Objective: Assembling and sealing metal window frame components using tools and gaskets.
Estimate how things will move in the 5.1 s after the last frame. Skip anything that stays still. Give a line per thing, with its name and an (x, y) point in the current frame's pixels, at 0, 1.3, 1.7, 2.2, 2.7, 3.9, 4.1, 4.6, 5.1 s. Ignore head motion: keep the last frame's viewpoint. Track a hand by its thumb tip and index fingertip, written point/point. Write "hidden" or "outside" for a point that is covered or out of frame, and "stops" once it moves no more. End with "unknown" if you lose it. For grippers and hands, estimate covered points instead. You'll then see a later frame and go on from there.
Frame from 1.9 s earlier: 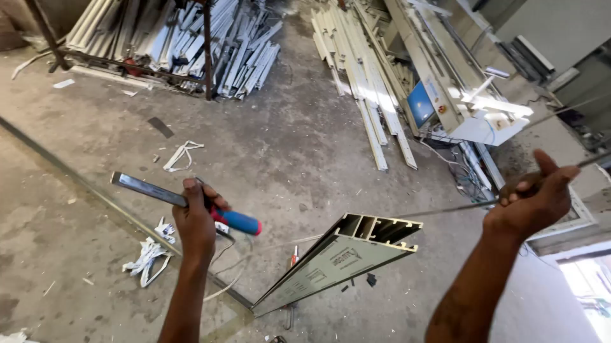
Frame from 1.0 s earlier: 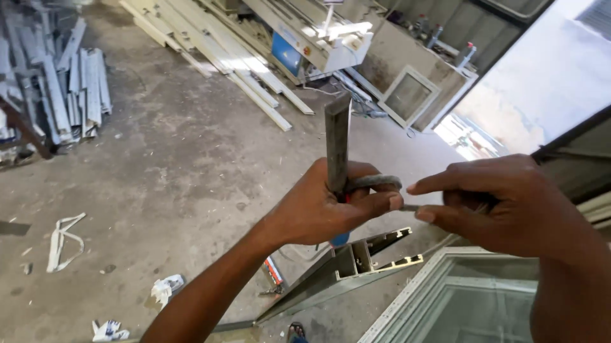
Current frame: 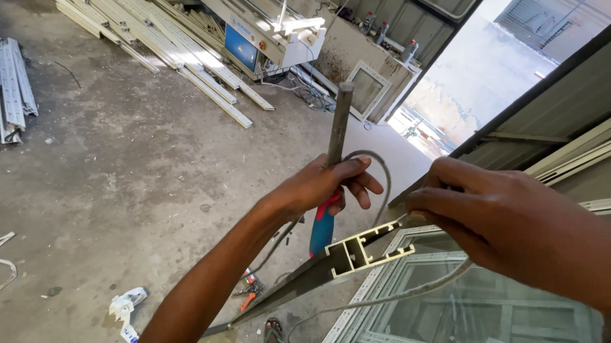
chisel with blue and red handle: (332, 171) (349, 204) (346, 203) (346, 205) (350, 209) (367, 233) (372, 240) (386, 235) (400, 223)
long gray weatherstrip gasket: (384, 176) (391, 228) (390, 224) (389, 224) (393, 227) (431, 273) (423, 281) (439, 281) (439, 271)
aluminum window frame profile: (320, 269) (320, 272) (321, 268) (322, 269) (326, 274) (327, 282) (331, 286) (336, 274) (342, 257)
left hand: (360, 158)/(372, 173) (388, 243)/(373, 244) (383, 236)/(371, 242) (383, 239)/(371, 244) (386, 243)/(372, 251) (379, 248)/(376, 276) (378, 256)/(375, 284) (387, 247)/(387, 276) (402, 234)/(394, 266)
right hand: (434, 230)/(408, 207) (452, 247)/(416, 215) (454, 250)/(415, 213) (452, 251)/(417, 221) (437, 260)/(415, 234) (479, 311)/(459, 286) (465, 324)/(456, 290) (473, 331)/(473, 291) (459, 326)/(472, 300)

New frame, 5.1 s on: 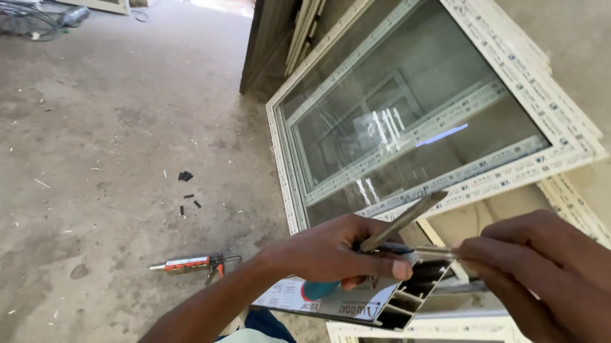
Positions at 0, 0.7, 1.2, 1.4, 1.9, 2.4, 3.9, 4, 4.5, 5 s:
chisel with blue and red handle: (372, 243) (359, 242) (368, 251) (373, 254) (374, 255) (369, 251) stops
long gray weatherstrip gasket: (432, 252) (439, 267) (448, 290) (452, 293) (455, 297) (451, 290) (449, 288) (449, 288) (443, 282) (441, 284)
aluminum window frame profile: (351, 301) (344, 303) (351, 311) (356, 314) (356, 315) (351, 313) stops
left hand: (408, 278)/(399, 275) (397, 273)/(384, 278) (413, 290)/(401, 289) (413, 293)/(396, 295) (411, 295)/(399, 291) (407, 291)/(397, 293) (410, 289)/(396, 289) stops
right hand: (471, 273)/(464, 249) (488, 294)/(479, 268) (491, 327)/(484, 302) (498, 334)/(491, 308) (498, 341)/(492, 312) (496, 333)/(491, 307) (485, 319)/(482, 295) (487, 319)/(483, 294) (473, 314)/(468, 280) (483, 329)/(465, 289)

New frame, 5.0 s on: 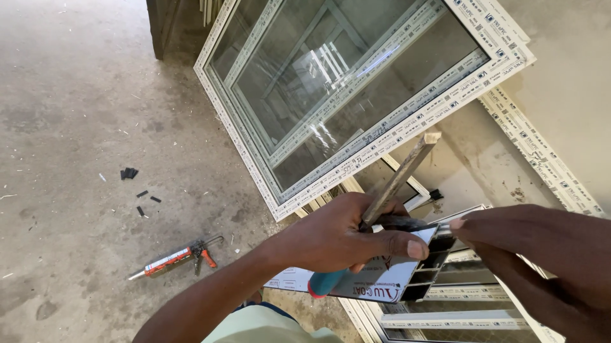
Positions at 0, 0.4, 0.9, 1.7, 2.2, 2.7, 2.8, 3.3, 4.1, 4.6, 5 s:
chisel with blue and red handle: (370, 215) (366, 216) (364, 216) (366, 212) (349, 212) (343, 210) (340, 208) (332, 211) (362, 201) (326, 194) (304, 204)
long gray weatherstrip gasket: (444, 229) (442, 229) (440, 226) (436, 222) (421, 218) (392, 217) (412, 215) (404, 222) (429, 173) (373, 177) (357, 167)
aluminum window frame profile: (368, 280) (366, 282) (364, 282) (372, 278) (370, 273) (364, 275) (363, 273) (366, 285) (374, 302) (354, 291) (325, 268)
left hand: (431, 247)/(405, 242) (424, 248)/(402, 244) (425, 250)/(402, 242) (417, 247)/(399, 243) (400, 237)/(385, 233) (387, 237)/(374, 234) (387, 232)/(375, 233) (391, 232)/(377, 234) (444, 258)/(411, 228) (387, 219)/(369, 213) (391, 215)/(360, 200)
right hand: (482, 254)/(463, 225) (483, 251)/(461, 221) (478, 255)/(454, 219) (465, 246)/(461, 228) (470, 239)/(458, 207) (456, 255)/(437, 215) (463, 247)/(451, 210) (401, 244)/(414, 218) (405, 142)/(434, 123) (390, 231)/(397, 219) (354, 206)/(345, 194)

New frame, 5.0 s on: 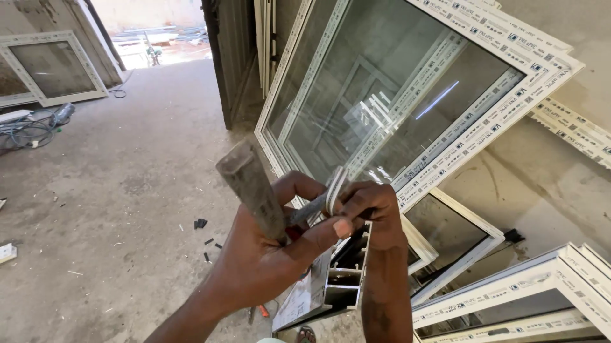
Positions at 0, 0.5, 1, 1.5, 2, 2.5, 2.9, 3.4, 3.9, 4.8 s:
chisel with blue and red handle: (267, 214) (282, 221) (344, 243) (364, 266) (382, 244) (377, 231) (381, 237) (339, 200) (334, 215) (340, 228)
long gray weatherstrip gasket: (335, 189) (345, 181) (367, 184) (368, 192) (388, 184) (386, 182) (391, 182) (374, 176) (366, 181) (384, 182)
aluminum window frame profile: (322, 291) (342, 276) (370, 274) (383, 237) (387, 287) (388, 281) (399, 279) (360, 278) (365, 273) (370, 280)
left hand: (340, 222)/(327, 214) (359, 213)/(338, 210) (391, 223)/(373, 214) (380, 231)/(362, 202) (380, 241)/(370, 206) (396, 224)/(372, 215) (396, 234)/(381, 210) (397, 204)/(387, 208) (383, 208)/(376, 203) (397, 241)/(375, 217)
right hand: (348, 229)/(343, 219) (357, 201)/(359, 194) (377, 217)/(359, 206) (356, 205)/(366, 188) (373, 220)/(375, 208) (393, 194)/(385, 198) (387, 196)/(392, 198) (368, 192)/(366, 191) (373, 188)/(360, 198) (382, 212)/(379, 200)

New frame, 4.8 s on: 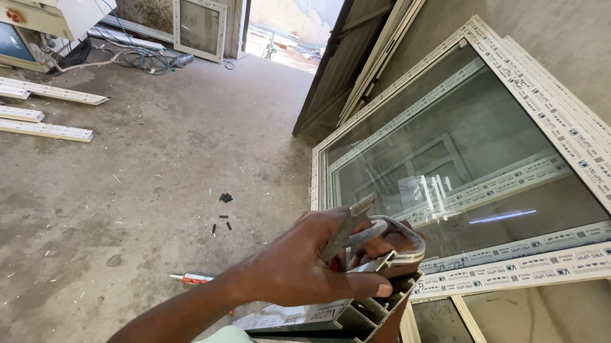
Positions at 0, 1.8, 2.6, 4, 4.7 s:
chisel with blue and red handle: (336, 244) (272, 225) (231, 211) (234, 251) (228, 250)
long gray weatherstrip gasket: (406, 233) (362, 196) (353, 188) (359, 221) (369, 222)
aluminum window frame profile: (334, 316) (279, 298) (258, 285) (255, 316) (237, 324)
left hand: (383, 289)/(376, 257) (316, 258)/(320, 225) (290, 231)/(295, 201) (288, 269)/(299, 230) (271, 273)/(287, 238)
right hand: (385, 264)/(390, 252) (332, 269)/(341, 256) (287, 272)/(287, 270) (388, 231)/(385, 181) (314, 230)/(299, 213)

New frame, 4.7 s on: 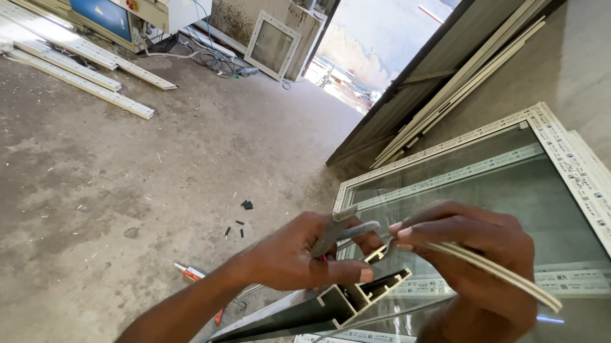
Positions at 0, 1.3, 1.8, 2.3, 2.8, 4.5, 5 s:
chisel with blue and red handle: (325, 242) (312, 244) (319, 245) (299, 233) (299, 202) (452, 301) (321, 287)
long gray weatherstrip gasket: (468, 257) (447, 268) (455, 269) (416, 251) (391, 250) (369, 104) (309, 104)
aluminum window frame profile: (320, 307) (301, 294) (304, 297) (298, 290) (305, 287) (287, 235) (287, 235)
left hand: (368, 273)/(372, 249) (351, 270)/(359, 254) (356, 275)/(362, 259) (350, 260)/(351, 243) (353, 215)/(350, 219) (355, 80)/(355, 98) (276, 36)/(281, 62)
right hand: (410, 250)/(404, 230) (386, 268)/(382, 239) (394, 271)/(387, 249) (375, 247)/(374, 233) (360, 248)/(355, 232) (448, 313)/(452, 295) (319, 310)/(328, 284)

